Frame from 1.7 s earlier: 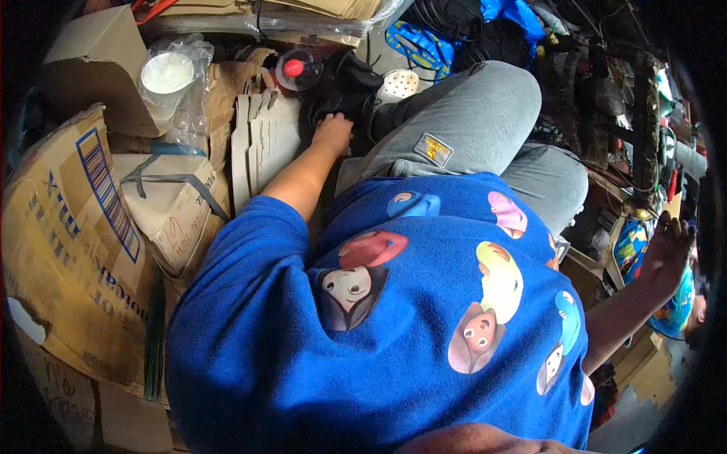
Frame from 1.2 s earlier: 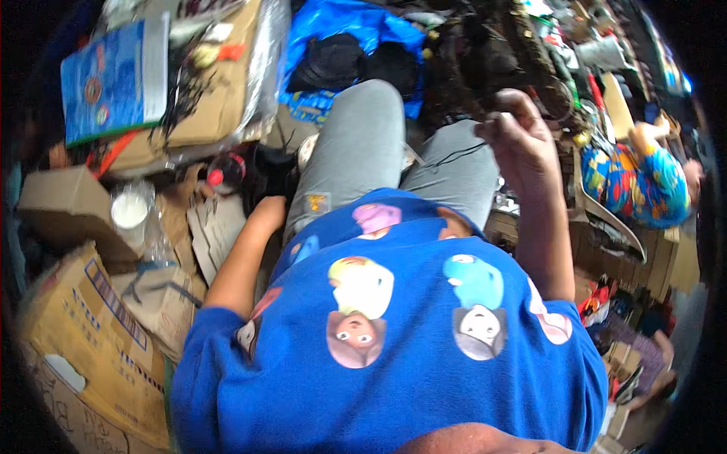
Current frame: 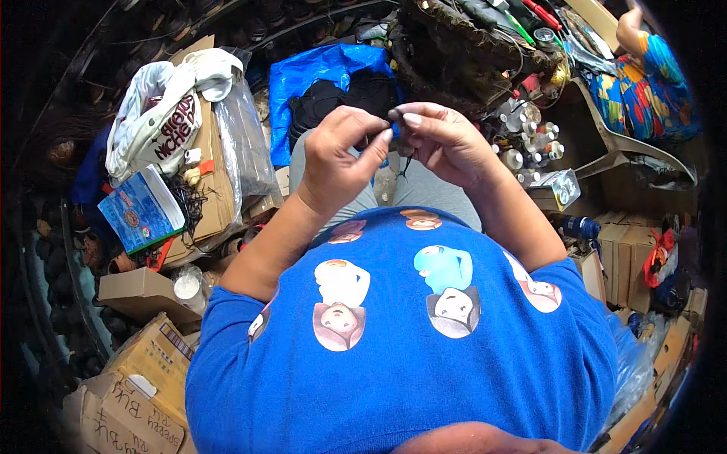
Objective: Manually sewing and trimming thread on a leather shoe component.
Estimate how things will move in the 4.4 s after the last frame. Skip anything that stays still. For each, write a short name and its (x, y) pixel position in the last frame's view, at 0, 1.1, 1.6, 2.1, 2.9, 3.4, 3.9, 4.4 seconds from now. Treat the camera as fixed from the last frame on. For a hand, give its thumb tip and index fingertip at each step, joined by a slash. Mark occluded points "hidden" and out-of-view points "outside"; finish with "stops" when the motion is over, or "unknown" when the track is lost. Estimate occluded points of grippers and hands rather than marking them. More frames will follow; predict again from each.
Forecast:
black thread with needle: (404, 159) (408, 159) (396, 128) (399, 128) (391, 109) (385, 117) stops
left hand: (385, 132)/(381, 128) (386, 119)/(389, 113) (386, 129)/(388, 120) (388, 134)/(390, 123) (316, 99)/(317, 91) (361, 117)/(362, 111) (383, 135)/(387, 100) (373, 114)/(376, 108)
right hand: (412, 119)/(394, 115) (408, 112)/(400, 112) (404, 136)/(405, 129) (406, 128)/(399, 130) (459, 134)/(457, 136) (427, 129)/(419, 102) (399, 121)/(385, 125) (400, 121)/(392, 122)

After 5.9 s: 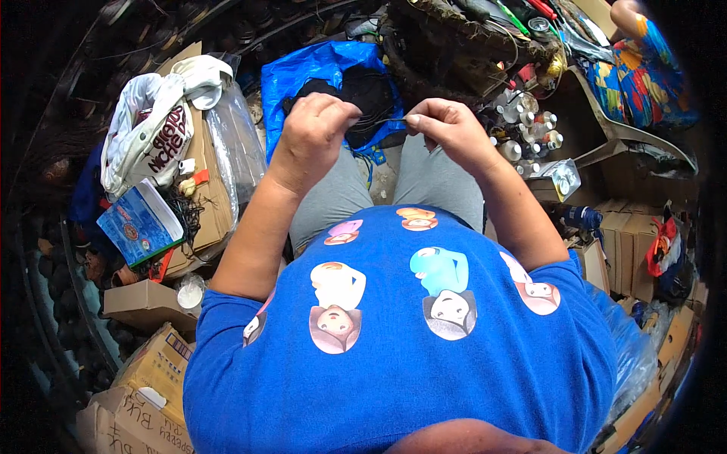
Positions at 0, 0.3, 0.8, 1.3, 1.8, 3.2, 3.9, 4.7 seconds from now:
black thread with needle: (384, 120) (391, 112) (392, 115) (398, 118) (401, 109) (397, 125) stops
left hand: (346, 121)/(360, 110) (369, 109)/(371, 88) (376, 120)/(373, 111) (390, 134)/(388, 126) (388, 116)/(392, 100) (390, 123)/(392, 117) (389, 124)/(389, 121) (389, 129)/(387, 122)
right hand: (409, 121)/(408, 125) (408, 114)/(403, 114) (404, 117)/(402, 116) (410, 113)/(398, 112) (405, 120)/(401, 116) (403, 132)/(398, 126) (406, 127)/(399, 121) (406, 130)/(401, 128)

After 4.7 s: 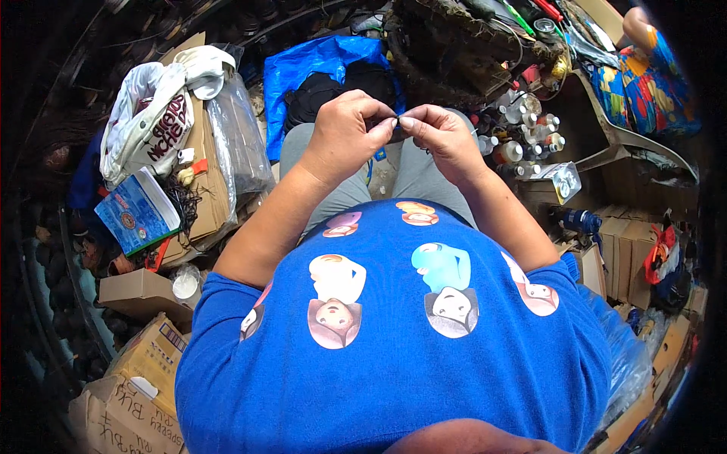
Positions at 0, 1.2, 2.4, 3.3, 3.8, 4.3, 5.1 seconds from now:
black thread with needle: (399, 123) (394, 142) (444, 153) (465, 200) stops
black leather shoe upper: hidden hidden hidden (468, 232) (467, 237) (502, 260) (540, 173)
left hand: (390, 123)/(388, 116) (385, 148)/(393, 134) (353, 180)/(351, 175) (336, 178)/(346, 165) (368, 180)/(377, 167) (419, 177)/(436, 167) (492, 214)/(499, 185)
right hand: (407, 124)/(402, 122) (401, 146)/(400, 146) (552, 118)/(547, 122) (459, 260)/(466, 261) (468, 256)/(470, 256) (516, 252)/(520, 254) (589, 192)/(579, 187)

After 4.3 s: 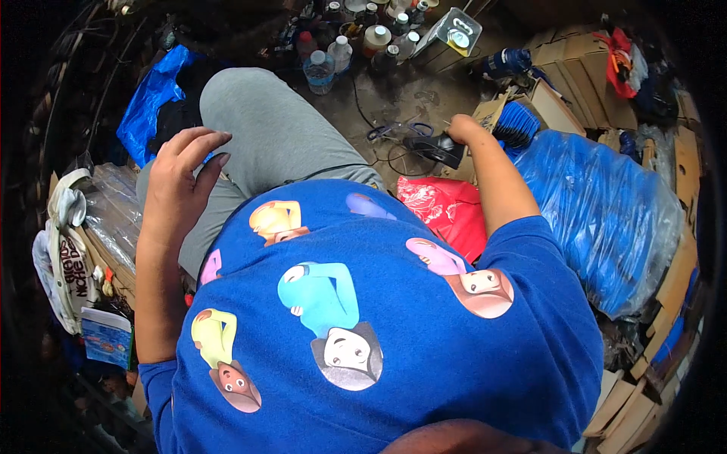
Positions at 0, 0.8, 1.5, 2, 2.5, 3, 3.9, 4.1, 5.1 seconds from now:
black leather shoe upper: (437, 149) (324, 39) (76, 176) (110, 198) (147, 201) (138, 211) (148, 214) (143, 225) (127, 204)
left hand: (215, 160)/(221, 136) (242, 162)/(228, 120) (55, 183)/(63, 165) (114, 203)/(99, 186) (139, 191)/(147, 173) (127, 199)/(137, 183) (213, 244)/(203, 205) (207, 274)/(203, 232) (210, 250)/(189, 194)
right hand: (446, 133)/(454, 131) (408, 1)/(399, 9) (127, 9)/(120, 25) (143, 156)/(138, 118) (165, 189)/(173, 163) (149, 191)/(155, 172) (193, 209)/(198, 197) (187, 229)/(204, 215) (186, 213)/(185, 191)

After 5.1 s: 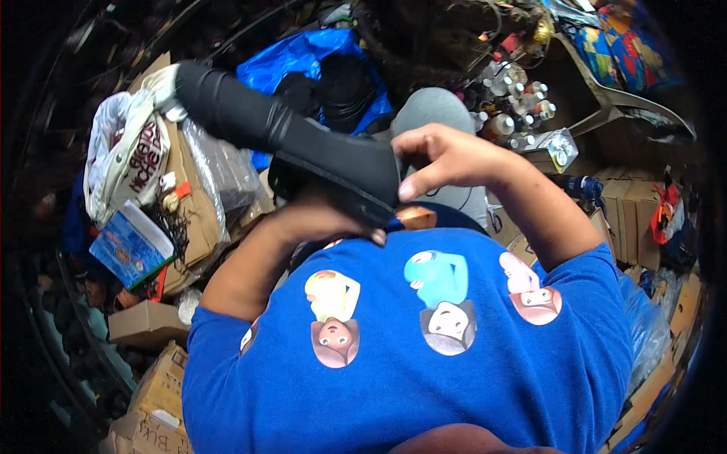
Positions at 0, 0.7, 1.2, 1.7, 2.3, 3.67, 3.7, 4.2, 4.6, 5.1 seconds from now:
black thread with needle: (466, 182) (466, 182) (466, 182) (466, 182) (466, 182) (448, 169) (448, 169) (445, 172) stops
black leather shoe upper: (312, 148) (263, 241) (328, 150) (379, 103) (377, 131) (371, 137) stops
left hand: (385, 240)/(384, 183) (350, 302)/(355, 261) (338, 240)/(360, 157) (332, 69)/(383, 75) (344, 91)/(385, 104) (350, 107)/(366, 114) (351, 107)/(365, 113) (354, 106)/(366, 115) (358, 106)/(366, 114) (360, 106)/(366, 115)
right hand: (403, 202)/(388, 179) (413, 292)/(417, 256) (423, 215)/(419, 179) (412, 110)/(391, 101) (403, 111)/(404, 126) (413, 135)/(403, 130) (412, 135)/(402, 131) (402, 133)/(395, 130) (401, 138)/(391, 134) (400, 138)/(385, 135)

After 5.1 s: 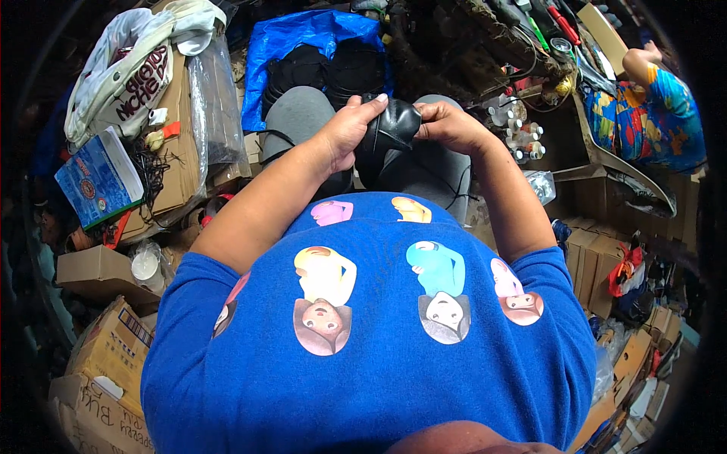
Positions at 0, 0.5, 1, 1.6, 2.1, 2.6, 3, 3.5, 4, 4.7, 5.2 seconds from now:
black thread with needle: (441, 178) (441, 179) (442, 178) (444, 180) (439, 179) (435, 180) (432, 175) (425, 178) (464, 134) (421, 162) (417, 159)
black leather shoe upper: (387, 129) (387, 129) (389, 128) (388, 127) (390, 128) (385, 129) (384, 125) (370, 132) (387, 117) (387, 112) (385, 111)
left hand: (385, 95)/(384, 105) (385, 94)/(384, 104) (384, 93)/(385, 104) (386, 91)/(387, 103) (390, 95)/(390, 106) (387, 93)/(389, 106) (378, 92)/(388, 105) (380, 87)/(394, 101) (397, 85)/(403, 101) (391, 129)/(383, 100) (389, 128)/(380, 100)
right hand: (412, 136)/(397, 129) (412, 138)/(397, 128) (413, 135)/(399, 124) (408, 134)/(397, 125) (411, 133)/(399, 126) (414, 128)/(409, 125) (401, 128)/(398, 127) (385, 123)/(383, 114) outside (419, 131)/(418, 121) (415, 129)/(413, 121)

